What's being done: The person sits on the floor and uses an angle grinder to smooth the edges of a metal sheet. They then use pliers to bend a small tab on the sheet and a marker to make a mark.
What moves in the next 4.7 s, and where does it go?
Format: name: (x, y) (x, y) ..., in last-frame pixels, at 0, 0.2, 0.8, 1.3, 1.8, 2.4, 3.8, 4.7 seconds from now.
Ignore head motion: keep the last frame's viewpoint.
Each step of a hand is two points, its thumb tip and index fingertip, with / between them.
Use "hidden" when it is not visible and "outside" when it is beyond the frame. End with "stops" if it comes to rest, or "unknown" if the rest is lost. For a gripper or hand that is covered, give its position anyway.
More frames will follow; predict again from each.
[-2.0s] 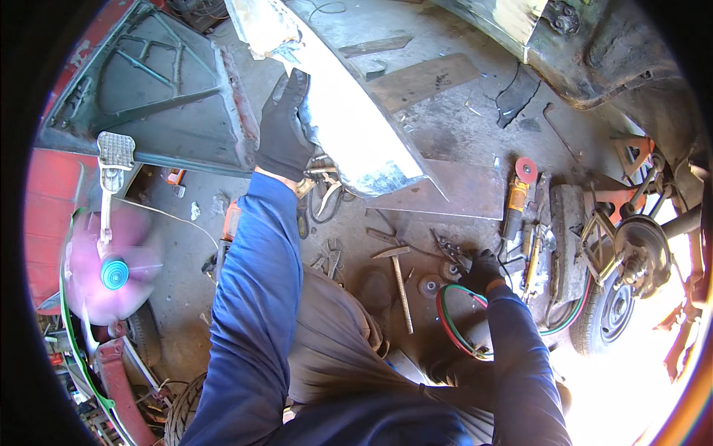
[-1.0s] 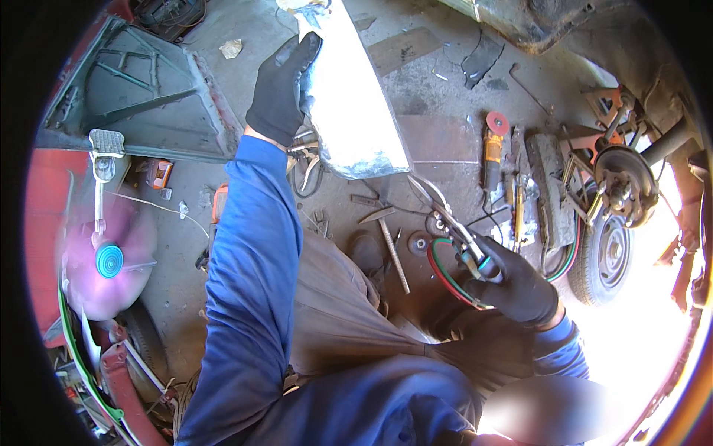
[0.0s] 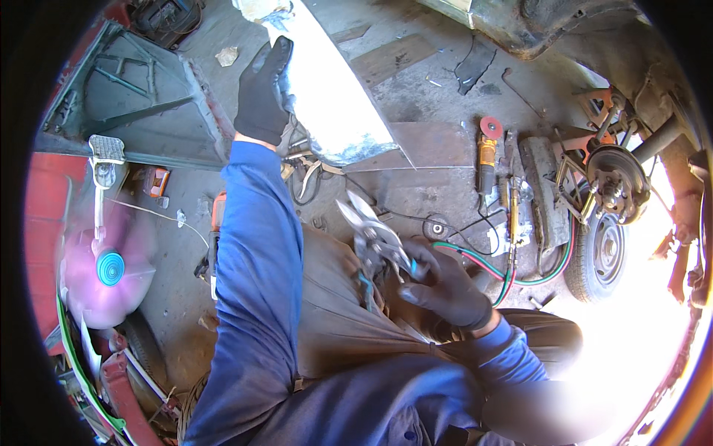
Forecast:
white sheet metal panel: (325, 78) (319, 70) (307, 61) (326, 93) (350, 107) stops
tin snips with teal handles: (377, 243) (362, 235) (373, 247) (443, 246) (429, 248) (424, 246) (419, 251) (418, 251)
left hand: (294, 66)/(289, 40) (284, 63)/(277, 35) (283, 74)/(268, 35) (291, 55)/(300, 55) (339, 82)/(345, 58) (336, 88)/(342, 71) (325, 90)/(329, 62) (339, 83)/(339, 62)
right hand: (396, 299)/(395, 245) (367, 298)/(391, 219) (368, 293)/(370, 246) (471, 310)/(452, 252) (460, 298)/(443, 250) (458, 294)/(441, 248) (452, 299)/(435, 256) (447, 299)/(431, 270)

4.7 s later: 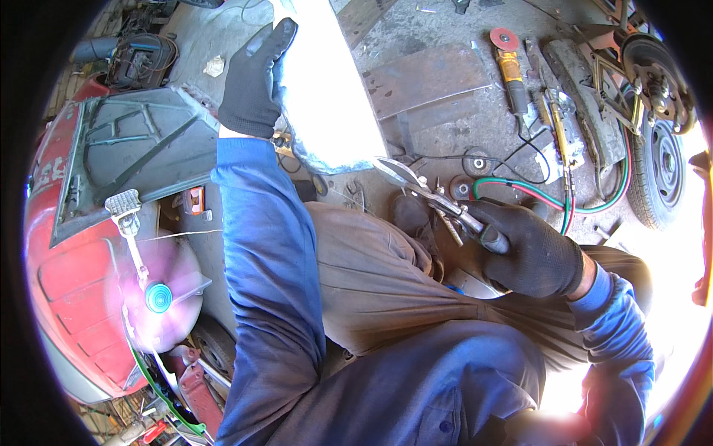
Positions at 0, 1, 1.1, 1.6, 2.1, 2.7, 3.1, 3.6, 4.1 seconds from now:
white sheet metal panel: (321, 69) (315, 66) (315, 67) (324, 69) (320, 70) (313, 62) (313, 62) (315, 58) (313, 56)
tin snips with teal handles: (439, 202) (433, 200) (432, 196) (432, 200) (424, 202) (425, 195) (425, 186) stops
left hand: (295, 49)/(289, 30) (299, 44)/(288, 25) (286, 34)/(289, 30) (296, 59)/(288, 31) (295, 63)/(290, 30) (282, 55)/(289, 20) (278, 56)/(280, 26) (282, 56)/(295, 20) (283, 58)/(292, 17)
right hand: (484, 255)/(459, 223) (474, 262)/(446, 217) (475, 263)/(444, 212) (473, 270)/(443, 228) (462, 267)/(442, 245) (464, 267)/(446, 249) (458, 263)/(435, 224) (462, 266)/(445, 240) (457, 260)/(446, 232)

